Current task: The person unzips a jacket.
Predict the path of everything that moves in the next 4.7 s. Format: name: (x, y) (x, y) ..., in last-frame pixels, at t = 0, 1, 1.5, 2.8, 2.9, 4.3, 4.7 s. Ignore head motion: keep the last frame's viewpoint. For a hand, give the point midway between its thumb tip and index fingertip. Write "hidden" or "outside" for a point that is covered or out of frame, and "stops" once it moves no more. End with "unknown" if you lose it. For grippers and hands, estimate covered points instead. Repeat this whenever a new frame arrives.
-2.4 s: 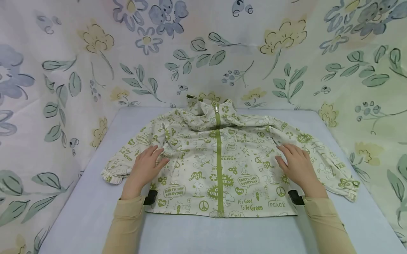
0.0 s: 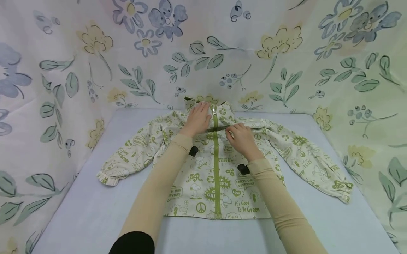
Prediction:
left hand: (210, 108) (212, 114) (211, 120) (211, 119) (211, 119) (207, 109) (206, 108)
right hand: (226, 132) (221, 130) (220, 128) (216, 126) (216, 126) (216, 133) (215, 134)

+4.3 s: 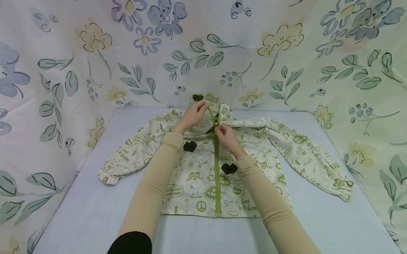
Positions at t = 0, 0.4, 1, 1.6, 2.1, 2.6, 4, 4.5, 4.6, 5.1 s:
left hand: (207, 108) (206, 107) (204, 106) (202, 102) (201, 101) (188, 94) (214, 128) (215, 119) stops

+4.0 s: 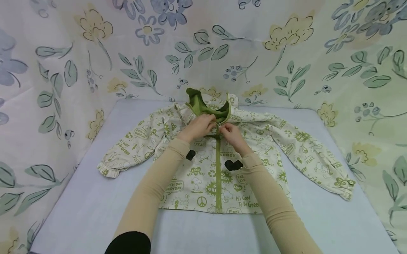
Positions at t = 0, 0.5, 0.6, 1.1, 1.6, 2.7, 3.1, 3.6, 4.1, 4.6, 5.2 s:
left hand: (217, 124) (218, 114) (218, 114) (217, 111) (215, 109) (212, 105) (210, 104) stops
right hand: (219, 129) (220, 123) (220, 124) (219, 125) (219, 128) (219, 134) (219, 136) (219, 139) (218, 143) (219, 146) (219, 149)

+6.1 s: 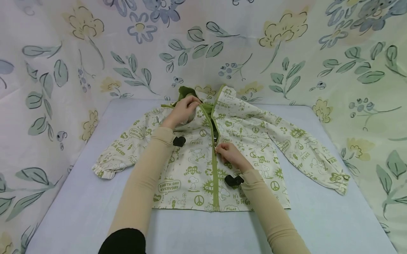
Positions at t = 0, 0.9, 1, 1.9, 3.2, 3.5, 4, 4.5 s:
left hand: (199, 102) (220, 119) (219, 122) (208, 127) (207, 120) (207, 119) (207, 117) (206, 114)
right hand: (215, 152) (215, 151) (215, 151) (216, 151) (216, 157) (216, 159) (216, 162) (217, 166)

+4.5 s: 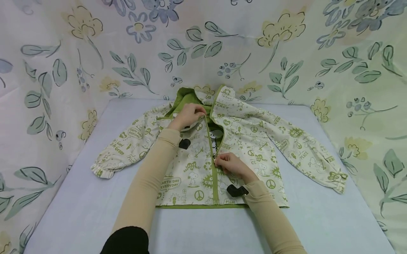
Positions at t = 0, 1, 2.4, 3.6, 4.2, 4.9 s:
left hand: (205, 114) (203, 111) (219, 141) (212, 153) (211, 151) (210, 148)
right hand: (215, 165) (217, 173) (219, 173) (218, 171) (218, 175) (218, 179)

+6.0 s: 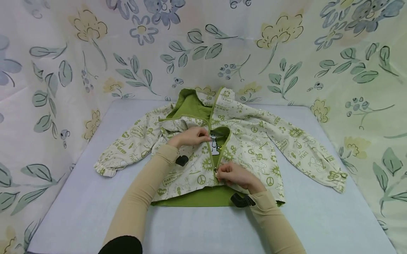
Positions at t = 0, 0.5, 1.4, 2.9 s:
left hand: (209, 140) (207, 138) (205, 135) (203, 130)
right hand: (219, 179) (219, 181) (219, 181) (219, 189)

